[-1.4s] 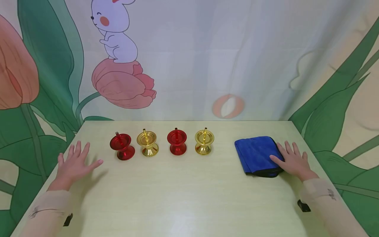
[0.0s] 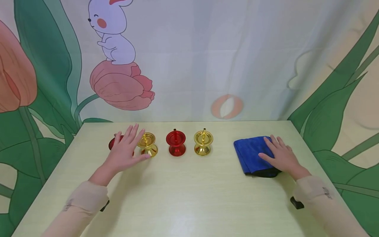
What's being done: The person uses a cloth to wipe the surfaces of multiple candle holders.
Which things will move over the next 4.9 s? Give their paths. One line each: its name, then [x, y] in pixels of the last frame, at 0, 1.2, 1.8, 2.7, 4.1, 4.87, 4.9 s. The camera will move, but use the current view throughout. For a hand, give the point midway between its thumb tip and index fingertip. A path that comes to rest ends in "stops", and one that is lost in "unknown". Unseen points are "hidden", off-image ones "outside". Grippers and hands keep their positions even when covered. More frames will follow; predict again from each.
blue cloth with black trim: [257, 156] [257, 156] [257, 156] [257, 155] [259, 153] [242, 152] [242, 152]
gold candle holder: [203, 143] [203, 143] [203, 143] [203, 143] [207, 149] [211, 153] [211, 153]
left hand: [151, 141] [191, 141] [201, 139] [202, 136] [207, 144] [211, 153] [211, 153]
right hand: [257, 144] [240, 144] [238, 145] [238, 148] [250, 136] [235, 133] [235, 133]

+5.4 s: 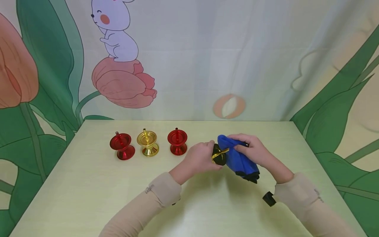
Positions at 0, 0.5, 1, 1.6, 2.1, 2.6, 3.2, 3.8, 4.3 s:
blue cloth with black trim: [239, 158] [235, 163] [240, 174] [237, 174] [236, 165] [229, 162] [232, 175] [228, 177] [228, 174]
gold candle holder: [216, 155] [212, 153] [210, 153] [209, 156] [207, 157] [207, 156] [206, 158] [203, 157] [204, 160]
right hand: [227, 140] [224, 145] [223, 152] [223, 154] [221, 147] [215, 155] [215, 156] [214, 155] [212, 158]

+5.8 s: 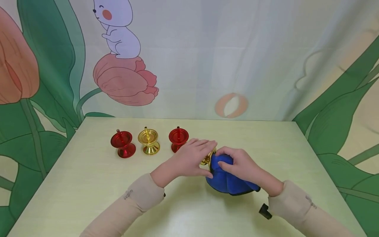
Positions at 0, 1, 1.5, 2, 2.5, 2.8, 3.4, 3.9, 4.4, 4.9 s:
blue cloth with black trim: [230, 176] [235, 166] [229, 173] [227, 175] [228, 176] [229, 176] [230, 174] stops
gold candle holder: [206, 159] [202, 154] [207, 157] [207, 158] [208, 162] [208, 164] [210, 162] [212, 159] [211, 156] [212, 163]
left hand: [213, 158] [207, 153] [213, 153] [212, 155] [214, 154] [213, 153] [211, 147] [209, 145] [216, 151] [214, 150]
right hand: [214, 157] [226, 142] [219, 148] [218, 149] [218, 149] [217, 150] [219, 148] stops

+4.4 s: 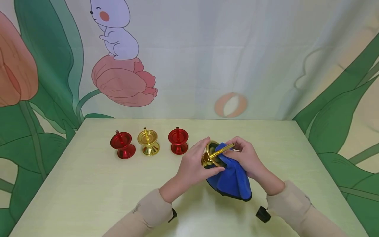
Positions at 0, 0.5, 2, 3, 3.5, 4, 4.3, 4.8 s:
blue cloth with black trim: [230, 174] [231, 175] [228, 165] [216, 168] stops
gold candle holder: [210, 157] [211, 164] [212, 162] [204, 148] [206, 151] [209, 154] [209, 152] [207, 150]
left hand: [215, 151] [213, 150] [213, 150] [200, 137] [202, 139] [205, 138] [202, 136] [205, 140]
right hand: [221, 147] [220, 148] [223, 139] [216, 147] [218, 146] stops

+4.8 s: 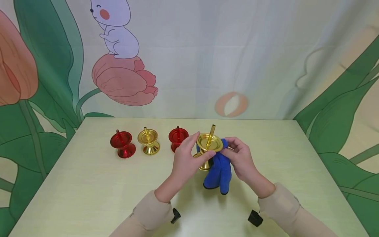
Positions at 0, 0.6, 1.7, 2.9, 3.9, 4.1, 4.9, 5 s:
blue cloth with black trim: [219, 168] [222, 170] [221, 167] [235, 163] [258, 157] stops
gold candle holder: [208, 149] [210, 156] [210, 148] [217, 150] [214, 139] stops
left hand: [206, 139] [206, 138] [208, 138] [215, 139] [213, 133] stops
right hand: [218, 143] [218, 145] [221, 145] [233, 140] [263, 138] stops

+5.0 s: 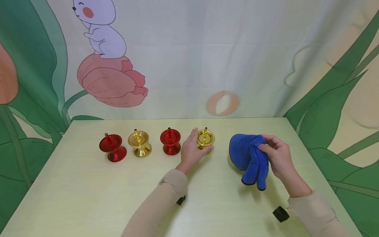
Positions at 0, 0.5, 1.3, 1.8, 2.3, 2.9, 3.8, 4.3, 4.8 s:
blue cloth with black trim: [249, 157] [247, 157] [245, 158] [243, 157] [236, 158] [220, 161] [212, 172] [215, 174] [221, 157]
red candle holder: [171, 142] [171, 142] [171, 142] [171, 142] [178, 146] [191, 155] [194, 161] stops
left hand: [203, 135] [195, 134] [173, 134] [173, 136] [180, 142] [192, 150] [198, 156] stops
right hand: [254, 139] [251, 138] [249, 139] [247, 138] [241, 139] [226, 141] [209, 149] [214, 149] [216, 144]

